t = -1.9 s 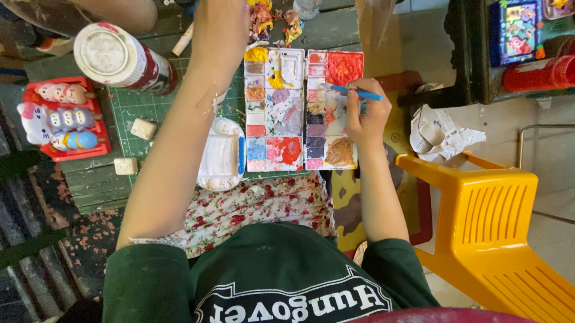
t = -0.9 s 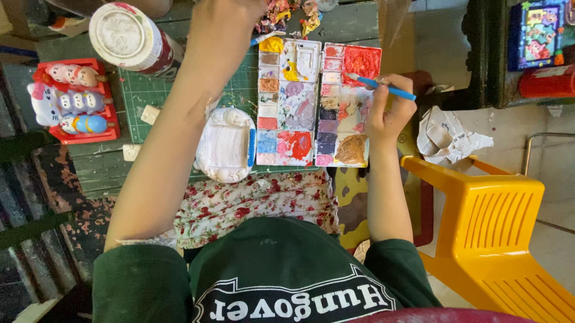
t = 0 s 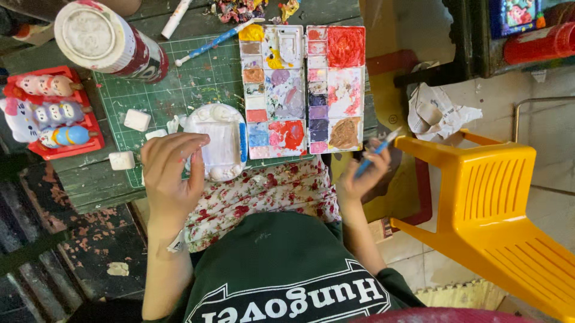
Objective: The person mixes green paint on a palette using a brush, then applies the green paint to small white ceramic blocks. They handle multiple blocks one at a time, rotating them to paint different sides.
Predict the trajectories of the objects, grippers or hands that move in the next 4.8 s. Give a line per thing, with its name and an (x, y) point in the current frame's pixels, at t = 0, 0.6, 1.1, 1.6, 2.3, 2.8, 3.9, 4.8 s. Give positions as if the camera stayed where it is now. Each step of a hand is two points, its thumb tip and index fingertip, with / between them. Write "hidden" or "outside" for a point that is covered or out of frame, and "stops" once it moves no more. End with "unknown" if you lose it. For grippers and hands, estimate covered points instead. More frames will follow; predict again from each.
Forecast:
blue craft knife: (376, 153) (399, 138) (411, 131) (395, 122) (393, 110) (395, 111) (395, 113) (399, 112)
left hand: (198, 149)/(202, 142) (230, 162)/(235, 156) (287, 150)/(291, 136) (328, 138)/(327, 100) (329, 127)/(322, 80) (318, 126)/(308, 77) (298, 124)/(303, 77) (366, 76)/(366, 76)
right hand: (359, 158)/(370, 155) (393, 139)/(409, 134) (408, 132)/(408, 122) (395, 114)/(386, 113) (392, 106)/(384, 100) (395, 109)/(386, 104) (396, 111)/(387, 105) (404, 112)/(398, 104)

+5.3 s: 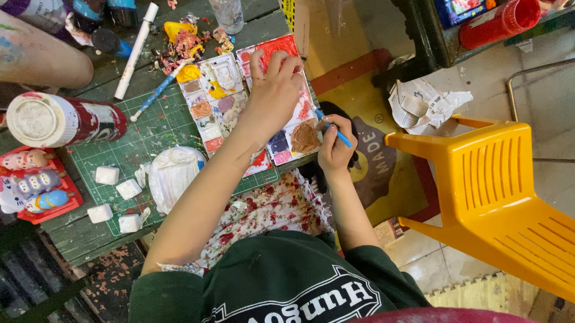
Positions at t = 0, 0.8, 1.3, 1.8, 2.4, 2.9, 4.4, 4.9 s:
blue craft knife: (335, 130) (333, 128) (333, 128) (332, 129) (325, 132) (324, 131) (334, 168) (362, 216)
floral cloth: (268, 209) (268, 209) (268, 209) (268, 209) (268, 209) (268, 209) (229, 224) (211, 246)
left hand: (294, 90)/(295, 84) (293, 93)/(298, 82) (294, 92)/(297, 91) (243, 81)/(244, 73) (140, 82)/(143, 54) (141, 52)/(153, 41) (149, 275)/(139, 262) (111, 317)/(114, 298)
right hand: (334, 125)/(329, 119) (332, 125)/(326, 118) (331, 124)/(325, 118) (331, 124)/(325, 119) (323, 127)/(317, 122) (322, 127)/(317, 121) (340, 167)/(335, 158) (364, 219)/(361, 208)

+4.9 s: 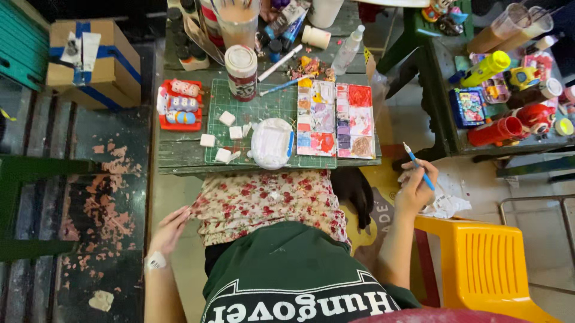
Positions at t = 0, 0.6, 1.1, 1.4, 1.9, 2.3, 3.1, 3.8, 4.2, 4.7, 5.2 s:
blue craft knife: (419, 167) (401, 166) (377, 168) (382, 174) (377, 171) (395, 168) (400, 169) (394, 168) (389, 167) (393, 169) (349, 175)
left hand: (194, 203)/(197, 194) (177, 209)/(180, 204) (219, 195)/(220, 193) (230, 205)/(220, 183) (173, 192)/(178, 191) (210, 171)/(197, 159) (208, 160)/(194, 145) (205, 148)/(181, 122) (212, 142)/(185, 113) (223, 133)/(220, 122) (192, 165)/(197, 159)
right hand: (421, 167)/(419, 162) (404, 168)/(400, 161) (377, 166)/(372, 160) (380, 171)/(377, 163) (378, 170)/(382, 166) (400, 172)/(398, 166) (404, 174)/(402, 165) (398, 172)/(396, 163) (393, 171)/(391, 163) (397, 173)/(394, 165) (357, 174)/(347, 174)

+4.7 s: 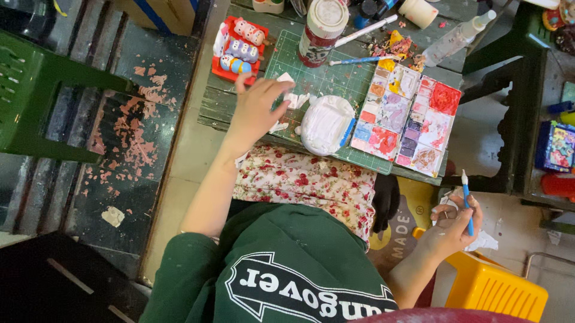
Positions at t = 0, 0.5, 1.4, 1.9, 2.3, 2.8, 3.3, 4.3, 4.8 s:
blue craft knife: (467, 204) (408, 192) (407, 188) (419, 197) (432, 199) (419, 191) (416, 184) (410, 185) (379, 38)
floral cloth: (305, 181) (305, 181) (305, 181) (305, 181) (305, 181) (301, 183) (300, 176) (351, 160) (351, 160)
left hand: (286, 102)/(288, 88) (241, 129)/(249, 124) (244, 144)/(244, 142) (264, 170)/(259, 166) (255, 162)/(252, 157) (250, 181)/(244, 150) (208, 160)/(207, 156) (222, 133)/(225, 130) (220, 127)/(220, 130)
right hand: (471, 210)/(470, 200) (422, 195)/(408, 191) (415, 191)/(415, 186) (429, 199)/(429, 194) (446, 204)/(445, 199) (425, 189)/(424, 184) (423, 176)/(422, 171) (427, 178)/(434, 175) (397, 26)/(403, 11)

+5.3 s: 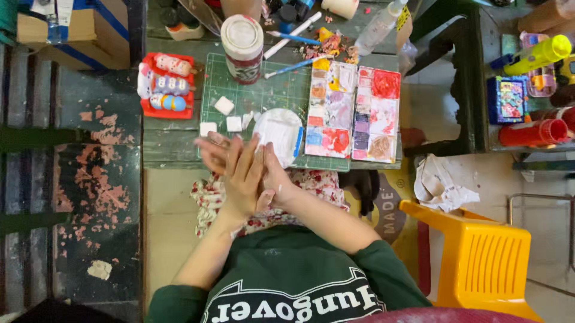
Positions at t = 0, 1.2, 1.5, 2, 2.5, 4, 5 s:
floral cloth: (287, 193) (274, 197) stops
left hand: (265, 185)/(256, 146) (217, 210)/(216, 199) (175, 211)/(177, 202) (276, 205)/(277, 172) (205, 132)/(200, 110) (145, 92)/(114, 73) (143, 93)/(112, 75)
right hand: (276, 137)/(230, 128) (331, 212)/(329, 189) (357, 211)/(346, 201) (293, 178)/(258, 174) (291, 155)/(272, 142) outside outside

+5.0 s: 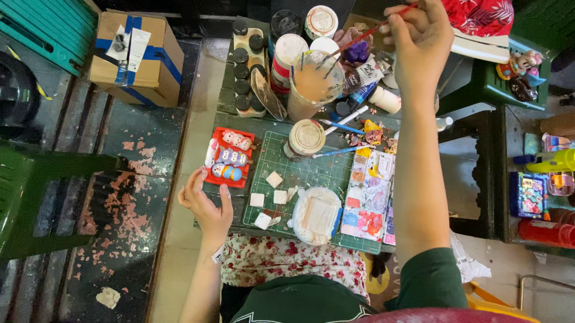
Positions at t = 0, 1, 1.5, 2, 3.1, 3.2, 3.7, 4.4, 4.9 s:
thin red paintbrush: (368, 32) (400, 84) (400, 179) (401, 236) (398, 230) (396, 227) (403, 226) (447, 200) (440, 197)
left hand: (224, 185)/(205, 172) (227, 184)/(211, 172) (230, 185)/(221, 175) (237, 180)/(228, 174) (239, 178)/(229, 170) (239, 178)/(229, 170) (239, 178)/(229, 171) (248, 179)/(240, 172) (249, 179)/(241, 172)
right hand: (394, 17)/outside (423, 73)/(421, 75) (438, 208)/(439, 211) (414, 236)/(407, 236) (402, 225)/(395, 226) (401, 223)/(395, 224) (417, 220)/(408, 223) (451, 197)/(451, 197) (442, 198)/(445, 196)

